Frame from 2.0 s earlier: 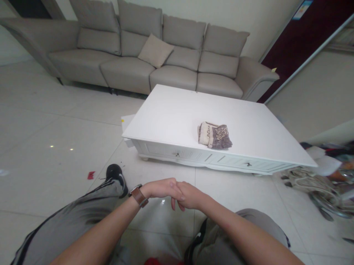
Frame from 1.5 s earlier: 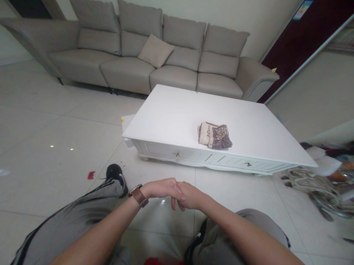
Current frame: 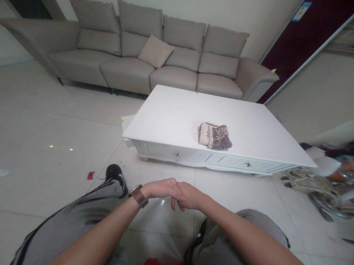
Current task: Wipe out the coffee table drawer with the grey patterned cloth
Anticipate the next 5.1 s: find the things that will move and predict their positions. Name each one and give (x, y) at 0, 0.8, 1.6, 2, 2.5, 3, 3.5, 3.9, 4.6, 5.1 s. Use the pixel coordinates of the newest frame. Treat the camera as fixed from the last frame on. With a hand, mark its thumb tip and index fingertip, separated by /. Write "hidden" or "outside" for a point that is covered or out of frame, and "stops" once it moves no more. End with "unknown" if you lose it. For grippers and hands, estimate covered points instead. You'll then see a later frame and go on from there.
white-fronted wooden drawer: (176, 154) (176, 154) (176, 154) (174, 153) (174, 155) (173, 159) (172, 162) stops
left hand: (186, 201)/(183, 210) (186, 202)/(185, 208) (175, 186)/(175, 182) (167, 183)/(168, 180) (167, 182)/(168, 178) (171, 179)/(173, 174) (171, 177)/(171, 171) (169, 177)/(170, 172) (166, 175)/(168, 176) (168, 173)/(169, 175)
right hand: (169, 195)/(172, 209) (169, 194)/(172, 208) (176, 173)/(175, 162) (173, 163)/(176, 155) (173, 171)/(175, 159) (172, 184)/(173, 169) (172, 194)/(172, 185) (185, 178)/(186, 171) (186, 177)/(184, 176) (185, 175)/(184, 177)

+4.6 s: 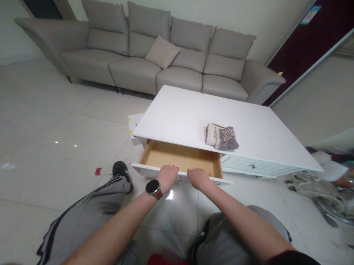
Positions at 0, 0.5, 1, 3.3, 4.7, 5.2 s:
white-fronted wooden drawer: (181, 162) (182, 162) (181, 163) (180, 171) (181, 165) (180, 170)
left hand: (174, 173)/(175, 174) (175, 171)/(176, 174) (176, 173)/(176, 176) (176, 189)/(175, 193) (178, 176)/(179, 179) (176, 188)/(178, 189)
right hand: (193, 176)/(190, 175) (192, 174)/(190, 176) (191, 177)/(190, 178) (188, 197)/(185, 197) (188, 180)/(186, 182) unknown

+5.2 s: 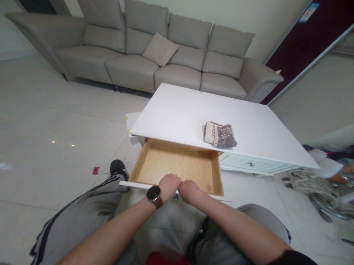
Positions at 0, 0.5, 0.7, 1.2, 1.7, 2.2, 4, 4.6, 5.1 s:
grey patterned cloth: (220, 135) (220, 135) (220, 135) (218, 137) (197, 143) (180, 156) (175, 166) (192, 162) (201, 163)
white-fronted wooden drawer: (178, 168) (177, 170) (178, 171) (178, 171) (178, 172) (178, 172) (192, 178) (183, 172) (182, 172)
left hand: (175, 186)/(176, 187) (174, 189)/(176, 189) (172, 191)/(176, 189) (172, 190)/(176, 190) (193, 171)/(191, 162) (183, 158)/(181, 153) (169, 179)/(174, 166) (197, 170)/(193, 160) (206, 171)/(202, 163)

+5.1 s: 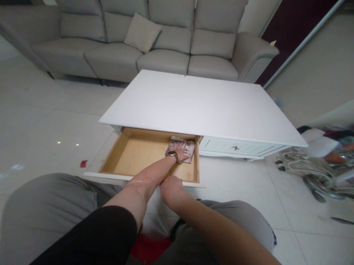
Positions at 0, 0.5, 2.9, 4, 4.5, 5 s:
grey patterned cloth: (181, 149) (138, 145) (136, 157) (172, 147) (183, 153) (183, 164)
left hand: (188, 158)/(186, 150) (149, 150)/(143, 143) (137, 167)/(139, 156) (177, 153)/(176, 146) (188, 162)/(188, 153) (182, 177)/(187, 165)

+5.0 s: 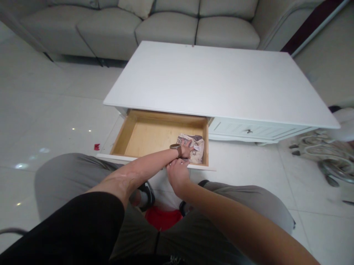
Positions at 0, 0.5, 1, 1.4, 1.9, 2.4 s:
grey patterned cloth: (191, 148) (167, 143) (143, 142) (144, 138) (145, 130) (145, 129)
left hand: (190, 160)/(195, 149) (165, 154)/(170, 142) (142, 151)/(144, 140) (143, 147)/(146, 133) (145, 138)/(149, 126) (146, 137)/(149, 124)

